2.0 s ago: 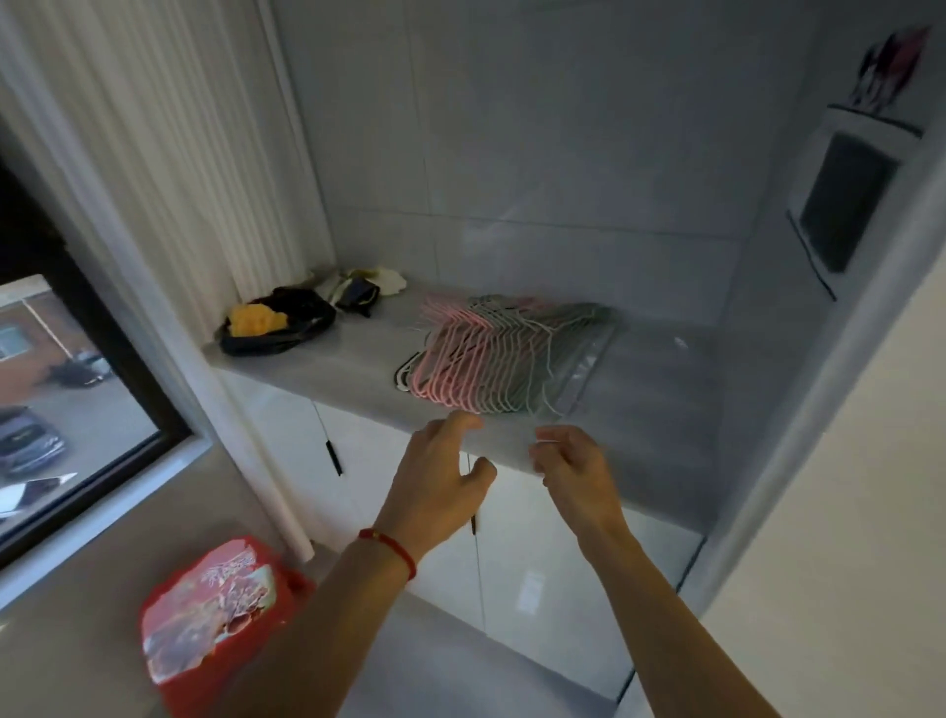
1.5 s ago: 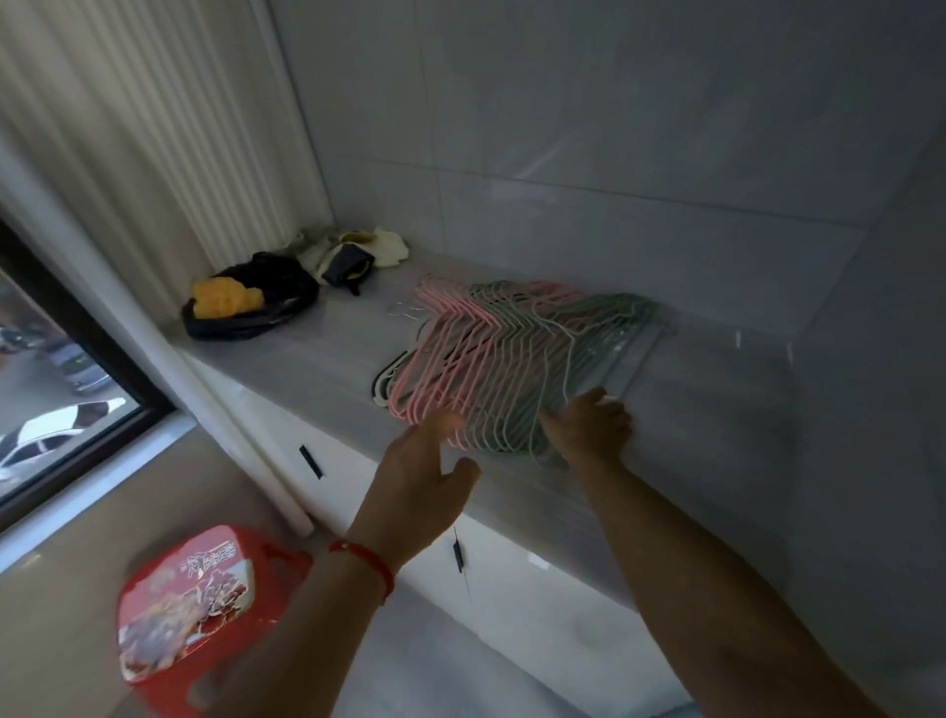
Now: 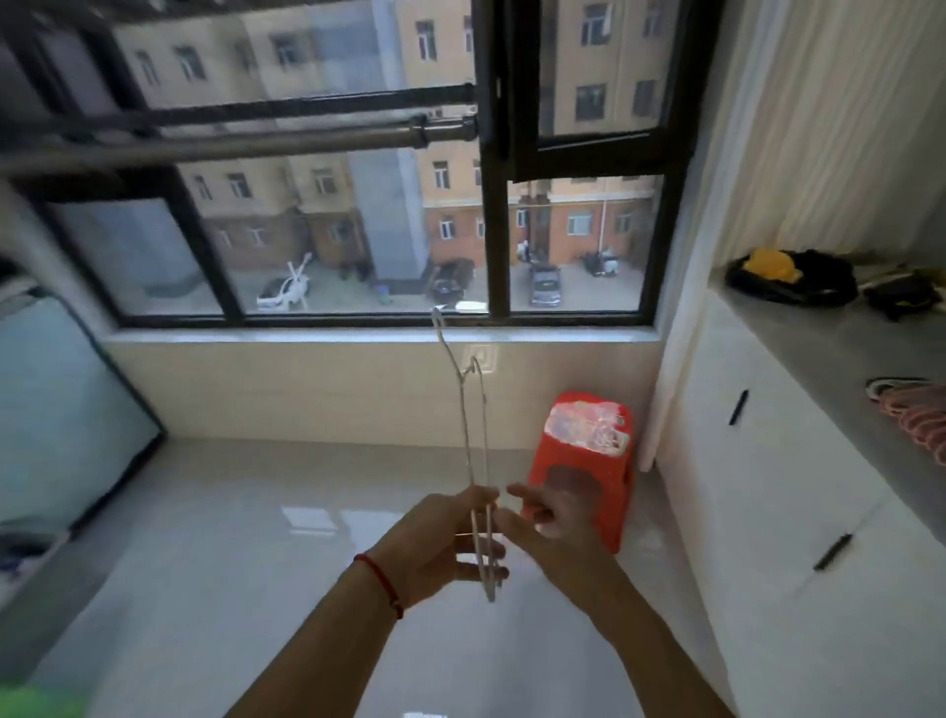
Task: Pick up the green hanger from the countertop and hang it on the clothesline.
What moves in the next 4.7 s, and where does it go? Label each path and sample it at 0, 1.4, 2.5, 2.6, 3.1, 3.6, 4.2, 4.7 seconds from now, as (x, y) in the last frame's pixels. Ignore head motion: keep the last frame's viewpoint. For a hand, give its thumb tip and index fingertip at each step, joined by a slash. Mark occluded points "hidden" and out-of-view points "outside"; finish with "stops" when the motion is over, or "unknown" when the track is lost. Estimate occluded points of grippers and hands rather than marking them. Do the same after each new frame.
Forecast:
pale whitish hanger: (476, 459) outside outside outside stops
left hand: (500, 499)/(508, 526) outside outside outside outside (410, 447)/(422, 448) (792, 466)/(809, 455) outside/(943, 401)
right hand: (498, 507)/(500, 489) outside outside outside (2, 385)/(5, 368) (425, 459)/(444, 443) (889, 556)/(915, 556) outside

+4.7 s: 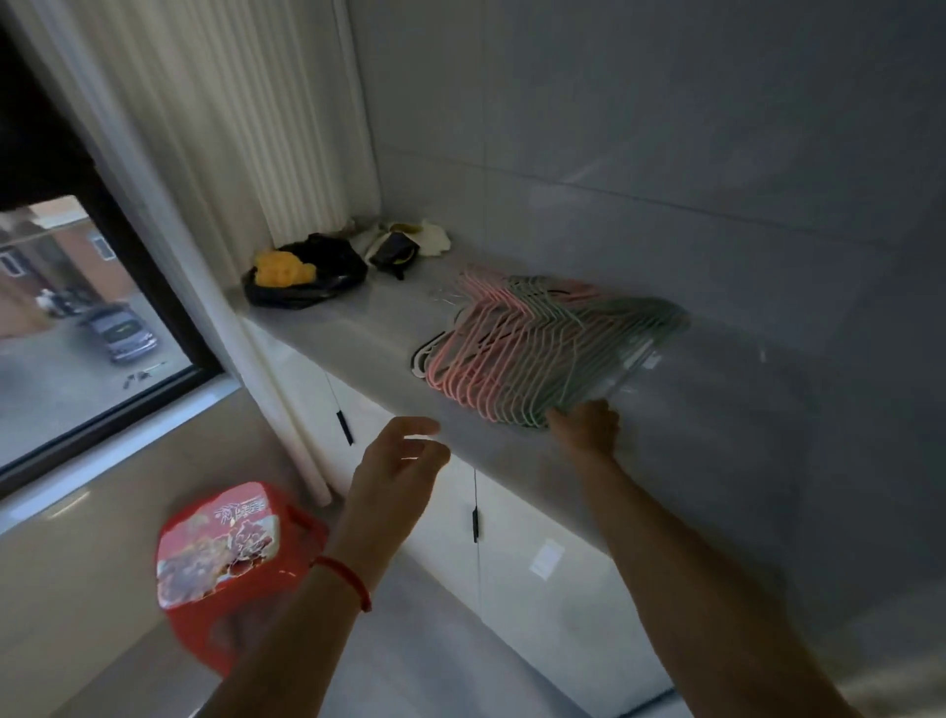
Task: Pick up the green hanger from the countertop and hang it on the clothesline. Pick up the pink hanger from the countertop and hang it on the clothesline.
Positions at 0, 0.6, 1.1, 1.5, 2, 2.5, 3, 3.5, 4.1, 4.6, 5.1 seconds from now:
green hanger: (610, 360) (584, 352) hidden hidden hidden hidden hidden hidden hidden hidden hidden
left hand: (449, 447)/(447, 429) (403, 493)/(402, 472) outside unknown
right hand: (547, 408)/(599, 411) (491, 434)/(530, 418) outside unknown

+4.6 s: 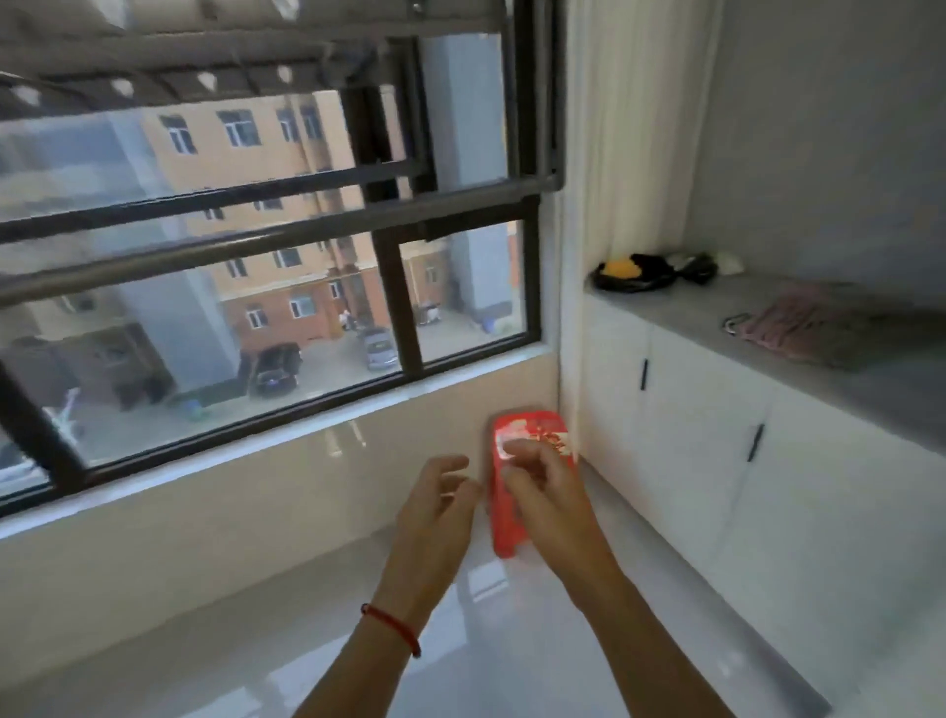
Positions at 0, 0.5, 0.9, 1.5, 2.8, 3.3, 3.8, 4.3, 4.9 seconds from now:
green hanger: hidden (897, 322) (897, 322) (903, 311) (694, 435) outside outside outside outside
left hand: (471, 475)/(476, 460) (741, 374)/(744, 361) (768, 324)/(770, 318) (779, 315)/(778, 311) (700, 450)/(716, 476) outside outside outside outside
right hand: (505, 468)/(500, 448) (811, 395)/(808, 384) (819, 370)/(820, 372) (833, 353)/(843, 365) (711, 455)/(668, 462) outside outside outside outside

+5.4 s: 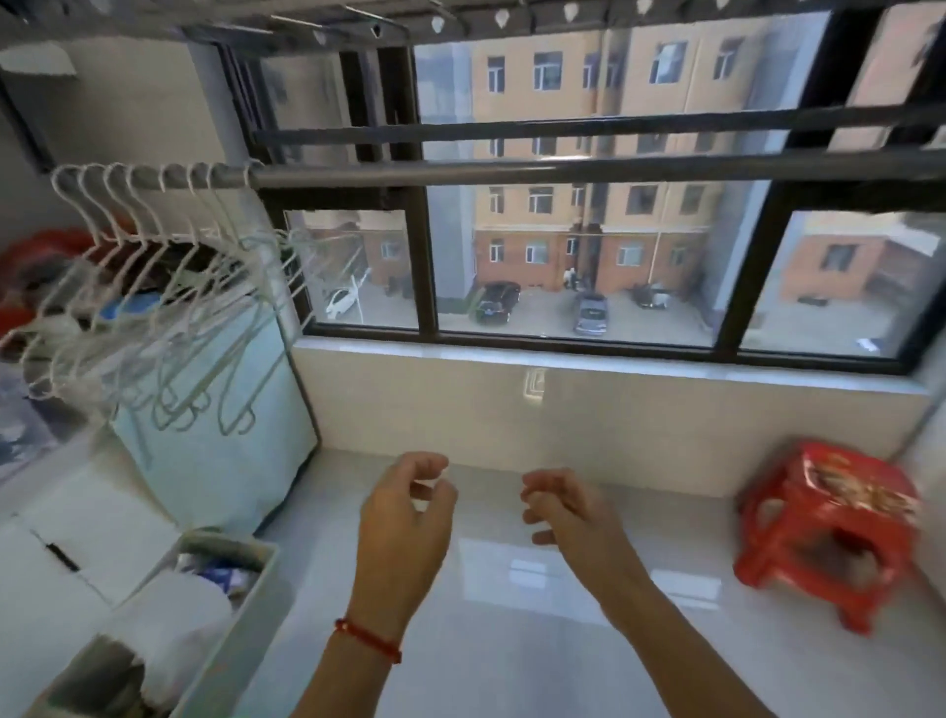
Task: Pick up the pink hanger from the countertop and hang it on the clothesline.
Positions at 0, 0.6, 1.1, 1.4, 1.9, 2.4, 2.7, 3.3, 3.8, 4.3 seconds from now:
green hanger: hidden hidden outside outside outside outside outside outside outside (541, 497)
left hand: (447, 482)/(453, 464) outside outside outside outside outside outside outside outside (508, 542)/(504, 532)
right hand: (535, 501)/(525, 486) outside outside outside outside outside outside outside outside (623, 504)/(601, 483)

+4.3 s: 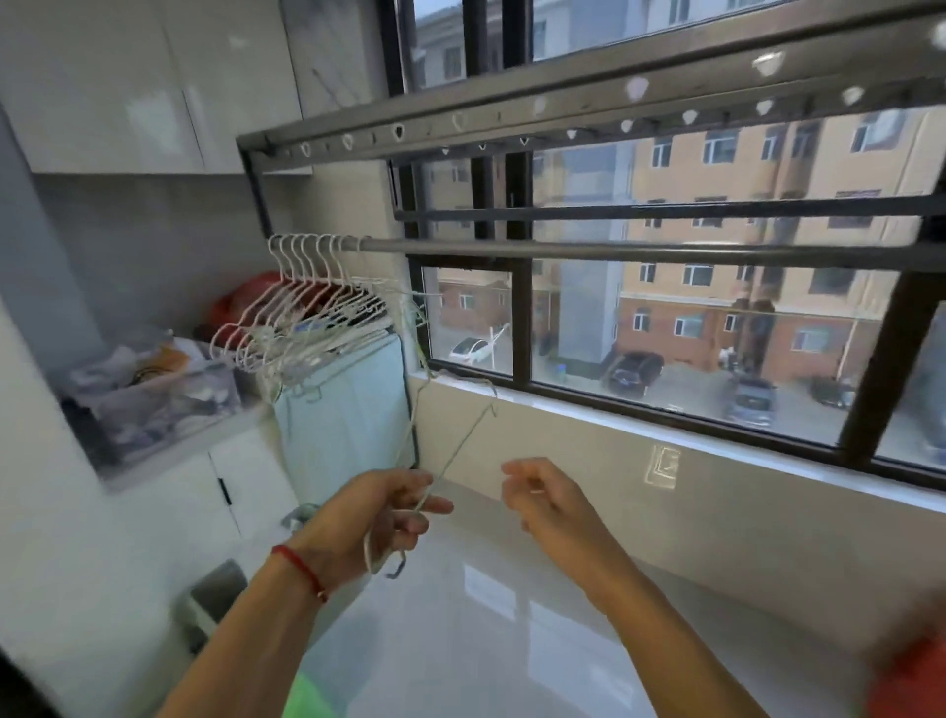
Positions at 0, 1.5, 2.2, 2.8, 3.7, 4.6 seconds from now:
green hanger: (429, 444) (367, 325) stops
left hand: (427, 487)/(433, 486) (416, 398)/(427, 386) outside unknown
right hand: (508, 481)/(501, 466) (486, 474)/(478, 459) outside unknown

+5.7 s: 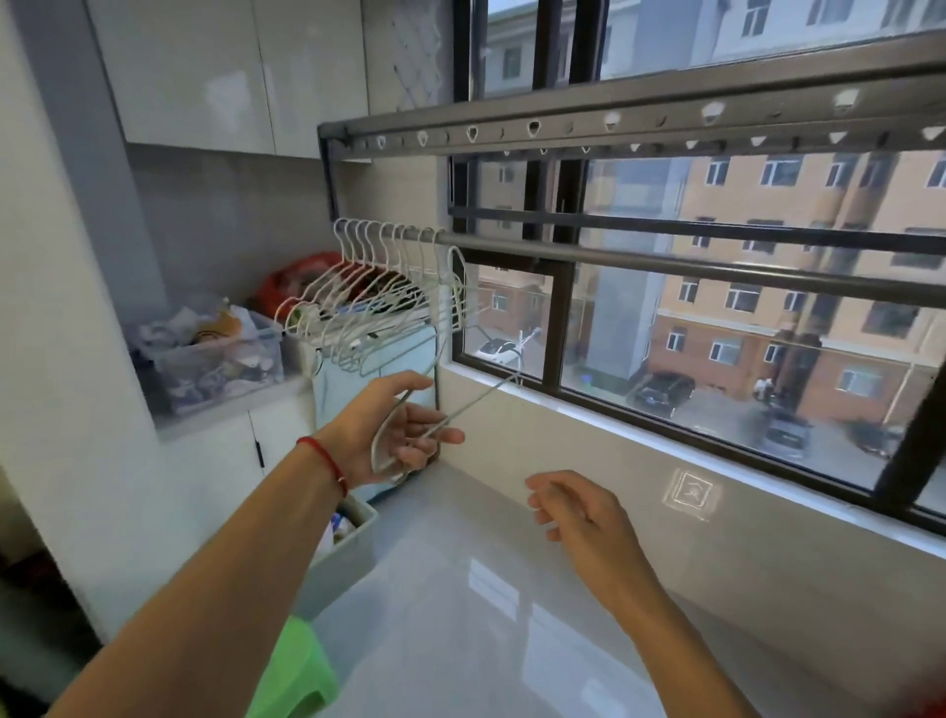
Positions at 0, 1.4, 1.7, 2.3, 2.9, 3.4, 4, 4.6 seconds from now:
green hanger: (448, 378) (455, 323) (455, 323) hidden hidden hidden hidden hidden
left hand: (437, 391)/(446, 423) (401, 335)/(399, 336) (510, 399)/(522, 388) outside unknown
right hand: (546, 488)/(526, 485) (483, 428)/(480, 412) (569, 456)/(571, 437) outside unknown

